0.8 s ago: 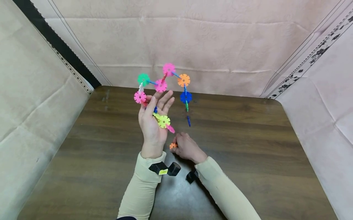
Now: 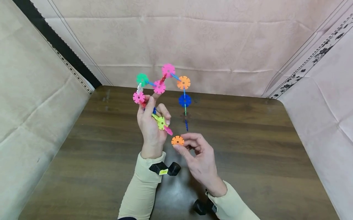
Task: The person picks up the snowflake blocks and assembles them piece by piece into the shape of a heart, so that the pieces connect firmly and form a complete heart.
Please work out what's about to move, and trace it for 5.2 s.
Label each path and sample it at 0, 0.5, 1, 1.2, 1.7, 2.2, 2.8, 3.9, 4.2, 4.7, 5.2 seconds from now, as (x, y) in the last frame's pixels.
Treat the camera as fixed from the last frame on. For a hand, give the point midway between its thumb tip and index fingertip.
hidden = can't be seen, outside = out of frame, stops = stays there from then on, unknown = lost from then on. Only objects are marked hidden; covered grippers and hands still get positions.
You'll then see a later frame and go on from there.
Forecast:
heart-shaped assembly of colorful snowflake blocks: (164, 99) (165, 100) (167, 101) (168, 101) (172, 101) (175, 101) (183, 102) stops
orange snowflake block: (178, 141) (177, 139) (176, 139) (176, 138) (179, 134) (178, 133) (180, 136) stops
left hand: (149, 98) (151, 98) (153, 98) (154, 98) (159, 96) (161, 95) (170, 98) (171, 102) (169, 102) stops
right hand: (177, 143) (176, 141) (175, 140) (175, 140) (178, 136) (195, 126) (193, 124) (189, 124) (191, 123) (189, 125) (189, 126)

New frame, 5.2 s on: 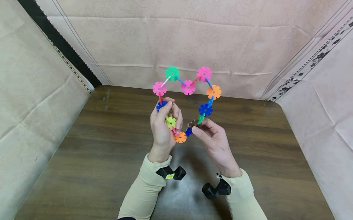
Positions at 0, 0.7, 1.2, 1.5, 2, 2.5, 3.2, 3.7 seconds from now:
heart-shaped assembly of colorful snowflake blocks: (185, 103) (184, 103) (182, 104) (181, 104) (188, 100) (201, 99) (201, 114) (198, 120)
orange snowflake block: (180, 137) (179, 136) (180, 137) (181, 136) (190, 133) (199, 128) (198, 137) (197, 142)
left hand: (171, 103) (168, 104) (163, 105) (163, 105) (168, 99) (178, 101) (182, 115) (181, 118)
right hand: (192, 126) (191, 126) (189, 127) (189, 128) (198, 123) (206, 120) (210, 120) (211, 121)

